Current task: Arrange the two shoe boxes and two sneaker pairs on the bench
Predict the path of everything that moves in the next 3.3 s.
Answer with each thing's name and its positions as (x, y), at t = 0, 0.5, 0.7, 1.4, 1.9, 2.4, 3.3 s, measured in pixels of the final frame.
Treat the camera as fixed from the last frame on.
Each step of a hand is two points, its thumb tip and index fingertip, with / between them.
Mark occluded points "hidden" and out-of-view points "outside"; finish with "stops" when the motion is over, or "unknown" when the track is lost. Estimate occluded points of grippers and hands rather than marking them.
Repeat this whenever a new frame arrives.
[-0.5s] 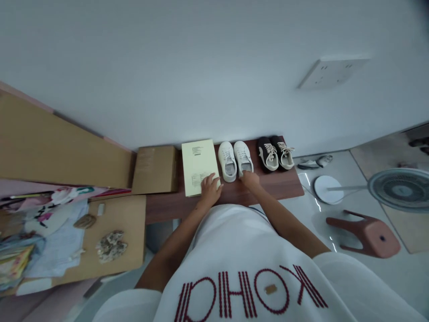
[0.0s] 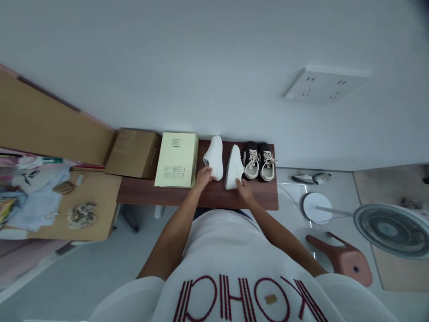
black sneaker with cream laces: (251, 160) (251, 160) (250, 158) (251, 165) (251, 170) stops
left hand: (210, 169)/(210, 168) (210, 172)/(209, 169) (247, 176)/(247, 170) unknown
right hand: (237, 178)/(237, 183) (257, 180)/(258, 176) (261, 177)/(261, 174) unknown

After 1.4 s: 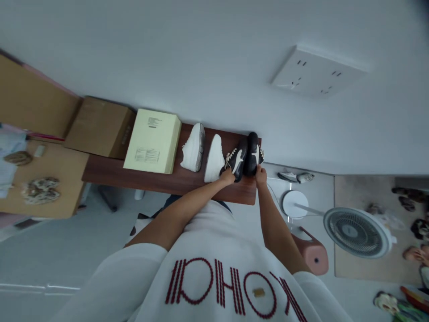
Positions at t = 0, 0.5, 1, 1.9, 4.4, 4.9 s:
brown cardboard shoe box: (99, 128) (99, 128) (103, 130) hidden (79, 126) (81, 134)
pale yellow shoe box: (152, 141) (152, 141) (152, 144) (145, 141) (134, 141) (134, 141)

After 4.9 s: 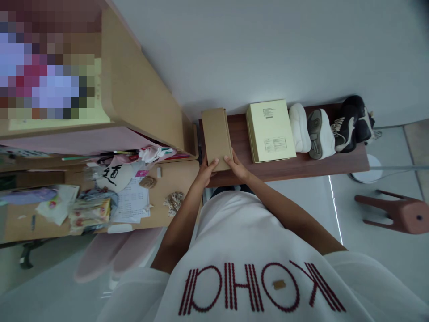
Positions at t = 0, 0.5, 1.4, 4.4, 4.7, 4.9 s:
brown cardboard shoe box: (217, 140) (227, 138) (219, 133) stops
left hand: (218, 158)/(211, 150) (212, 156)/(215, 157) (210, 151)/(199, 146) (269, 146)/(260, 140) (254, 145)/(258, 147) (259, 150)/(259, 150)

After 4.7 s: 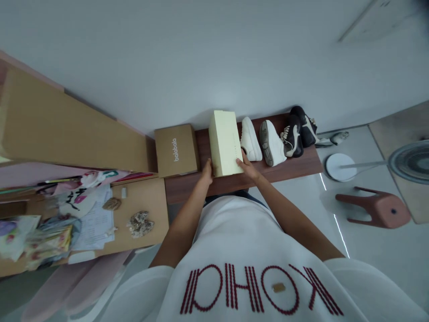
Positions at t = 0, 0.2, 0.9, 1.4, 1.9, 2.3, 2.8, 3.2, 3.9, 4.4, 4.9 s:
pale yellow shoe box: (226, 143) (230, 142) (220, 141) (219, 146) stops
white sneaker: (271, 144) (271, 144) (271, 144) (271, 144) (271, 144) (271, 144) (271, 143) (270, 141) (267, 132) (267, 132) (273, 129)
left hand: (210, 159)/(217, 161) (217, 163)/(219, 163) (211, 165)/(206, 159) (212, 167)/(204, 161) (212, 165)/(204, 160) (217, 167)/(203, 158) unknown
right hand: (237, 159)/(238, 147) (244, 156)/(245, 146) (234, 157)/(240, 147) (231, 161)/(233, 152) (229, 161)/(230, 153) (236, 158)/(237, 152) (273, 162)/(279, 156) (270, 163)/(274, 160) (264, 155)/(265, 154) (264, 153)/(263, 153) (288, 143)/(287, 141)

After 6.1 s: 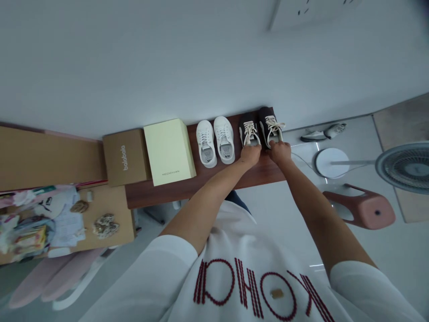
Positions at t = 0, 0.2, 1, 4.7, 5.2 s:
brown cardboard shoe box: (125, 157) (125, 157) (125, 157) (143, 157) (130, 162)
left hand: (256, 154)/(257, 152) (257, 152)/(258, 151) (239, 147)/(241, 139) (128, 165)/(125, 163) (155, 181)/(149, 169)
right hand: (268, 152)/(271, 148) (267, 151)/(270, 148) (251, 144)/(252, 139) (183, 150)/(189, 145) (185, 147)/(189, 139)

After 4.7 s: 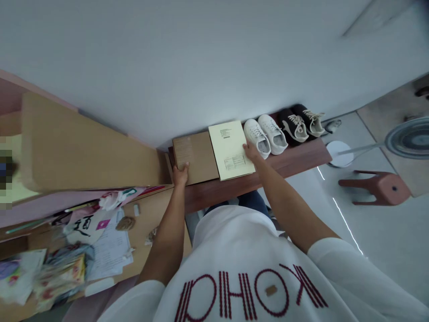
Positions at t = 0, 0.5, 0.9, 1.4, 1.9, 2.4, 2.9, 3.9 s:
white sneaker: (273, 134) (273, 134) (273, 134) (277, 129) (283, 140) stops
left hand: (187, 165)/(180, 166) (218, 176)/(209, 166) (228, 168)/(218, 158) (268, 146)/(264, 146) (268, 151)/(257, 143) (307, 134)/(305, 135) (293, 136)/(285, 130) (273, 166)/(270, 161)
right hand: (242, 143)/(242, 140) (243, 141)/(242, 135) (258, 142)/(256, 135) (286, 141)/(283, 142) (308, 148)/(305, 146) (323, 123)/(320, 128) (316, 133)/(316, 144) (318, 139)/(312, 139)

